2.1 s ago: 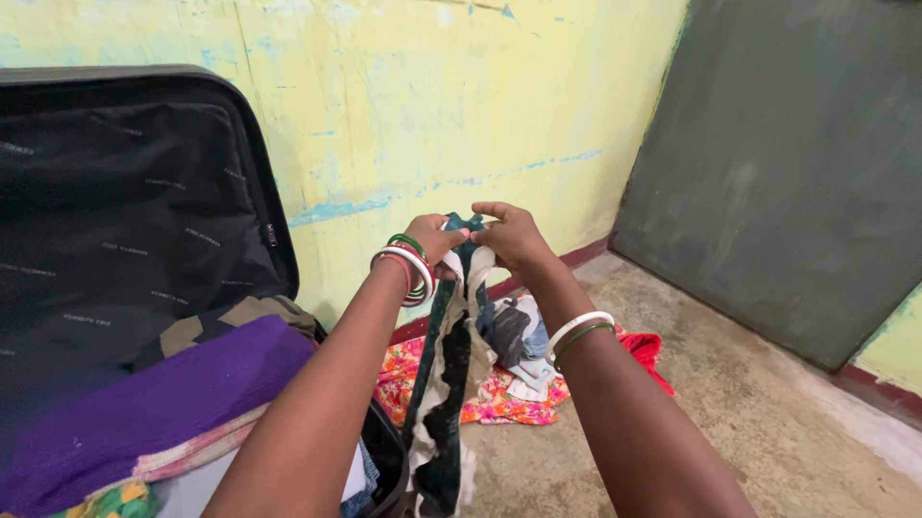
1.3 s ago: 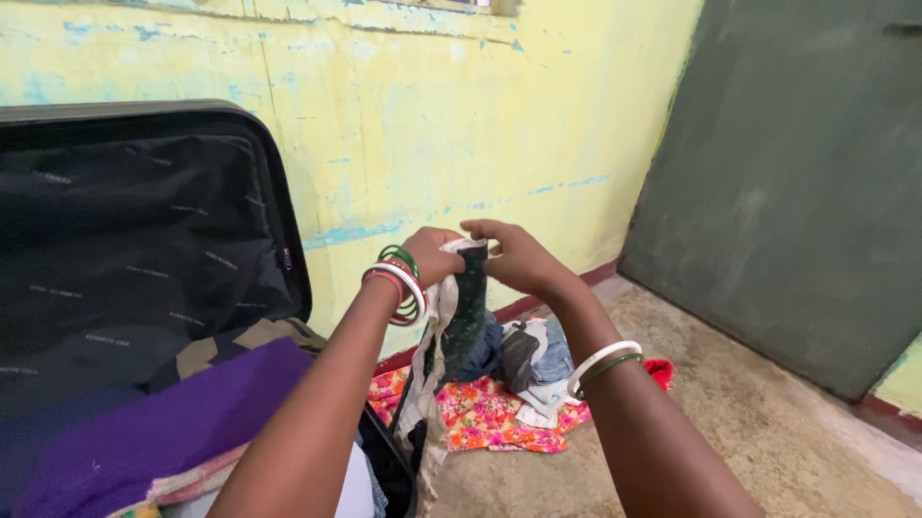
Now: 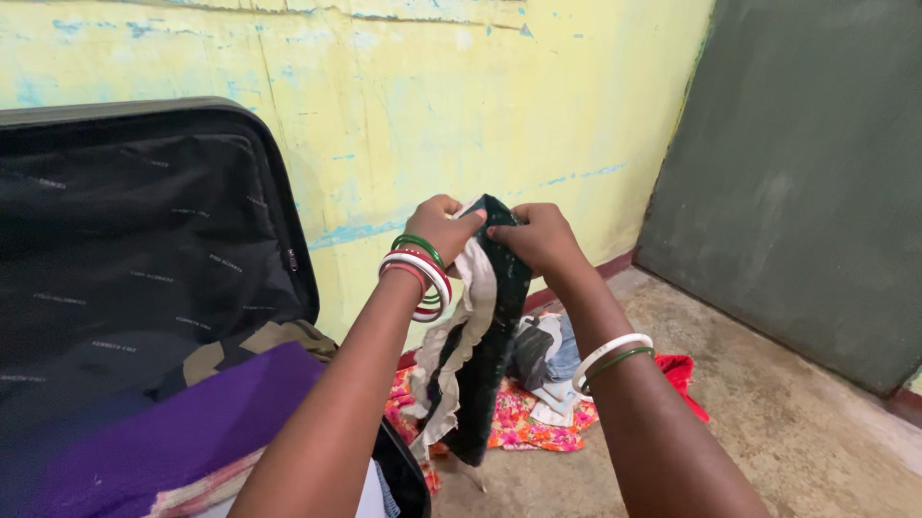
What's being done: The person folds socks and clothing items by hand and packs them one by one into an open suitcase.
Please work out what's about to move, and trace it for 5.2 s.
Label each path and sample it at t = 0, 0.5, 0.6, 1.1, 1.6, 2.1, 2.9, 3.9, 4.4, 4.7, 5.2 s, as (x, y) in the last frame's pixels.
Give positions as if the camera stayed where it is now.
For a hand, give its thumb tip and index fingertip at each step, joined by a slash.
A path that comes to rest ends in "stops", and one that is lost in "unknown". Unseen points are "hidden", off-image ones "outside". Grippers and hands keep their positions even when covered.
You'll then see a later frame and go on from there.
dark green patterned cloth with cream ruffle: (475, 324) (488, 346) (493, 347) (459, 320) (499, 243) (480, 278) (497, 268) (503, 226) (466, 218) (407, 225) (307, 229)
left hand: (483, 215)/(460, 214) (527, 249)/(500, 198) (521, 265)/(498, 194) (459, 210)/(434, 183) (504, 202)/(493, 162) (480, 266)/(469, 260) (456, 263)/(453, 257) (477, 269)/(466, 263) (388, 267)/(393, 254) (327, 260)/(330, 235) (269, 246)/(262, 222)
right hand: (491, 233)/(508, 242) (515, 208)/(506, 212) (504, 205)/(499, 211) (450, 282)/(468, 213) (459, 265)/(444, 281) (537, 199)/(498, 210) (579, 184)/(540, 188) (575, 187)/(531, 176) (566, 187)/(509, 166) (525, 185)/(473, 180) (359, 178)/(324, 183)

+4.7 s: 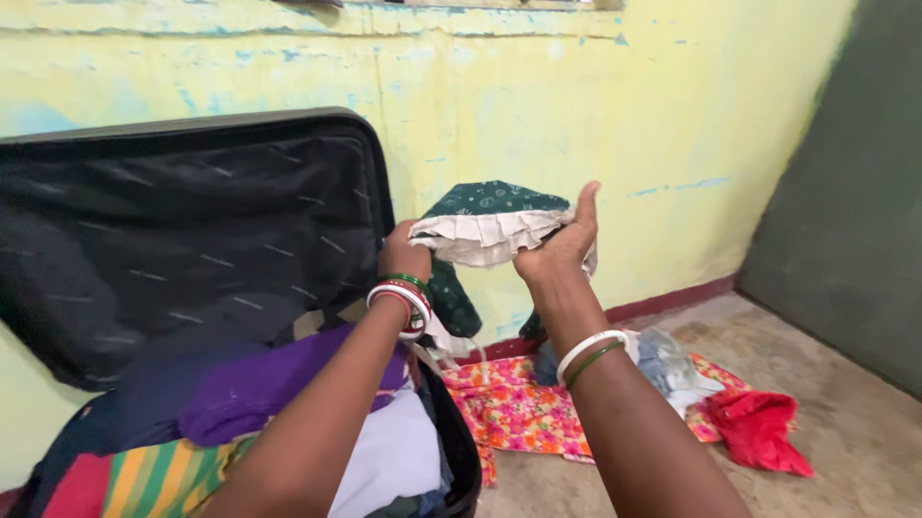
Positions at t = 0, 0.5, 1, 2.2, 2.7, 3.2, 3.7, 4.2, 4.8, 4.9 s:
dark green patterned cloth with cream ruffle: (490, 220) (405, 216) (371, 205) (311, 324) (322, 322) (320, 327) (236, 346) (227, 367) (244, 369) (249, 365)
left hand: (417, 246)/(421, 225) (373, 229)/(369, 208) (331, 282)/(317, 265) (214, 379)/(198, 371) (361, 345)/(336, 320) (361, 354)/(346, 328) (76, 326)/(166, 317) (136, 360)/(123, 357) (201, 323)/(202, 304) (229, 330)/(212, 317)
right hand: (605, 188)/(555, 182) (453, 174)/(423, 178) (433, 172)/(381, 163) (381, 243)/(360, 245) (389, 239)/(387, 243) (396, 229)/(409, 220) (196, 382)/(207, 326) (231, 334)/(253, 333) (259, 360)/(269, 341) (262, 355)/(272, 338)

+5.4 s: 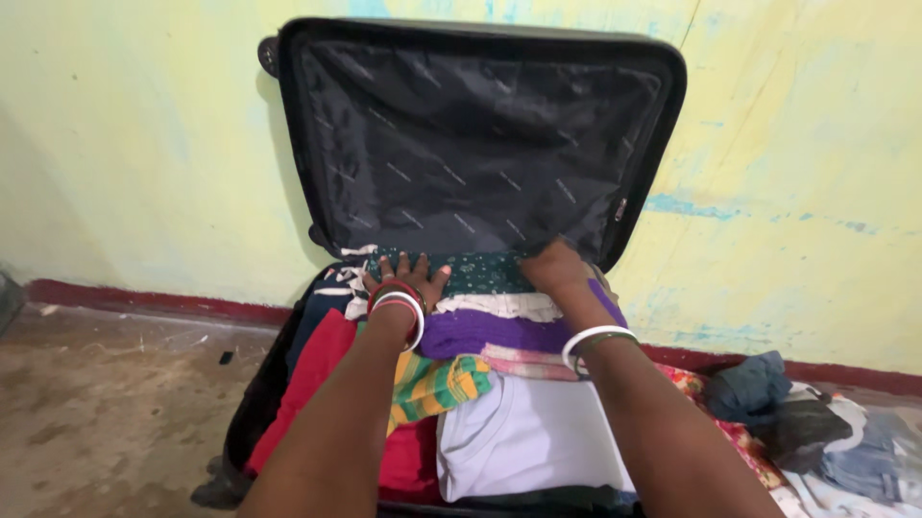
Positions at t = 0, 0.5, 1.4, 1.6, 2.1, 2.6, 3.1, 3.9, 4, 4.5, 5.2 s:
dark green patterned cloth with cream ruffle: (473, 282) (490, 255) (470, 252) (444, 251) (464, 250) (470, 260) (475, 286) (482, 282) (482, 281) (484, 282) (424, 210)
left hand: (445, 268)/(422, 253) (464, 252)/(451, 233) (514, 296)/(504, 285) (475, 303)/(451, 279) (488, 313)/(478, 279) (439, 202)/(446, 204) (465, 272)/(466, 261) (476, 272)/(454, 258) (475, 281)/(462, 261) (464, 293)/(482, 273) (383, 190)/(410, 201)
right hand: (524, 258)/(553, 238) (552, 219)/(541, 217) (491, 212)/(488, 196) (491, 227)/(492, 205) (471, 276)/(472, 222) (510, 267)/(473, 251) (480, 256)/(479, 242) (510, 266)/(518, 255) (509, 266)/(525, 260) (502, 269)/(522, 254) (457, 187)/(458, 139)

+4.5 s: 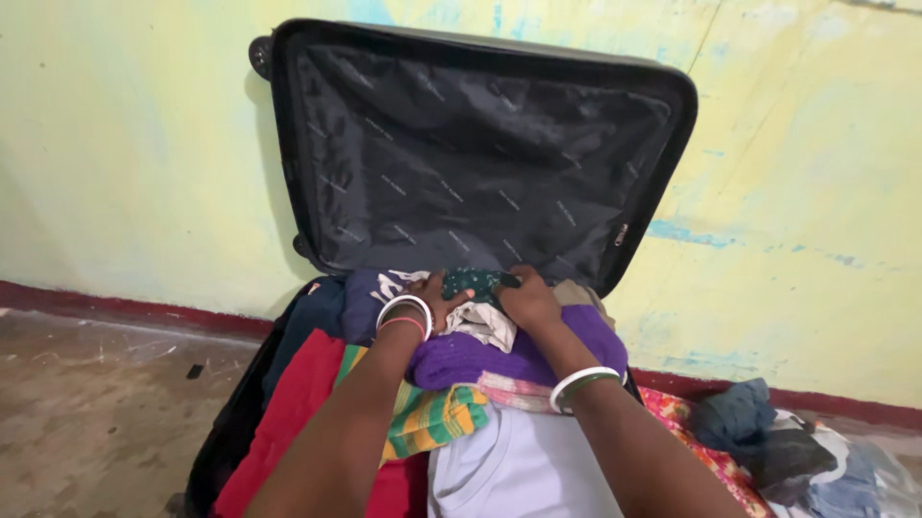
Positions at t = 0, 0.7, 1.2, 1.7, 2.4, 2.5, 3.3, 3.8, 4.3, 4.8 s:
dark green patterned cloth with cream ruffle: (475, 298) (421, 222) (389, 220) (382, 263) (359, 293) (361, 295) (384, 309) (381, 310) (365, 305) (357, 306)
left hand: (454, 308)/(473, 288) (378, 200)/(406, 212) (352, 191)/(360, 193) (350, 226)/(340, 229) (321, 262)/(321, 248) (329, 272)/(328, 249) (370, 280)/(353, 269) (367, 279)/(323, 273) (338, 264)/(329, 259) (340, 272)/(323, 267)
right hand: (496, 286)/(516, 271) (459, 201)/(463, 150) (436, 203)/(444, 155) (424, 251)/(430, 211) (377, 297)/(389, 268) (375, 299)/(389, 268) (389, 301)/(396, 278) (386, 303)/(395, 278) (377, 306)/(379, 278) (363, 313)/(375, 276)

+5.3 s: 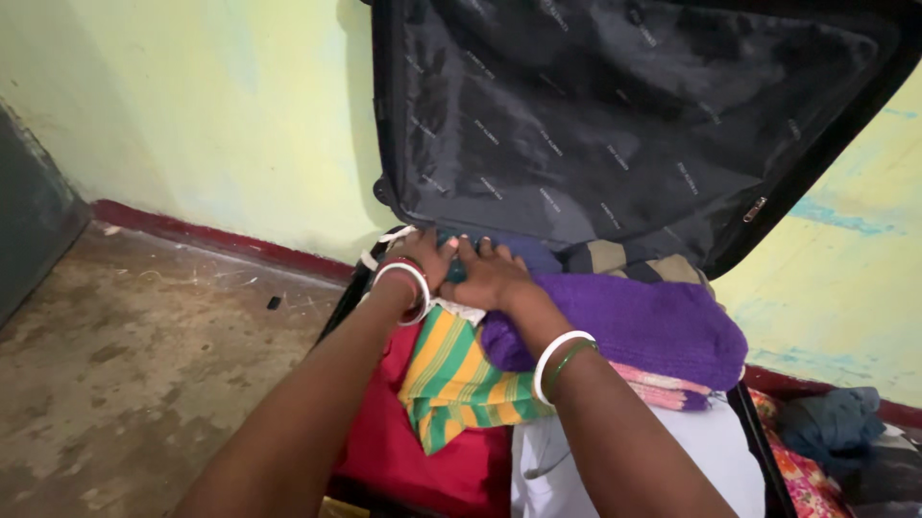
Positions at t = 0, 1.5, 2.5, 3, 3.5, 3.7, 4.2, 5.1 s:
dark green patterned cloth with cream ruffle: (451, 270) (454, 268) (419, 265) (419, 265) hidden hidden hidden hidden
left hand: (448, 241)/(428, 232) (446, 232)/(414, 215) (739, 285)/(723, 281) (836, 319)/(815, 315) outside/(913, 399) outside outside (896, 472)/(878, 469)
right hand: (439, 294)/(463, 234) (442, 290)/(483, 238) (739, 291)/(751, 268) (819, 325)/(813, 310) outside/(904, 389) outside outside (904, 472)/(885, 468)

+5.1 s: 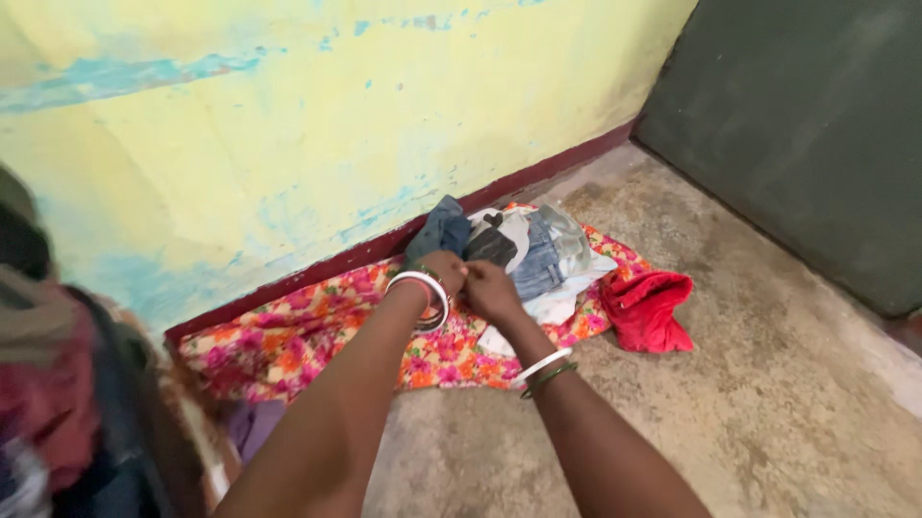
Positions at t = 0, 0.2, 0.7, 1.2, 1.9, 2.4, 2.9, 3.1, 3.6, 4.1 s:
blue-grey garment: (439, 233) (439, 233) (433, 244) (443, 290) (400, 300) (412, 269) (483, 205) (501, 203) (444, 280) (520, 335)
left hand: (465, 272)/(460, 275) (450, 284)/(446, 285) (450, 313)/(436, 290) (451, 268)/(445, 266) (429, 133)/(460, 126) (421, 131)/(393, 65) (464, 190)/(456, 187) (438, 76)/(441, 104) outside (503, 138)/(518, 87)
right hand: (461, 273)/(455, 275) (452, 282)/(449, 274) (439, 281)/(437, 273) (465, 263)/(457, 246) (490, 236)/(481, 217) (515, 108)/(520, 120) outside outside/(685, 4) outside outside

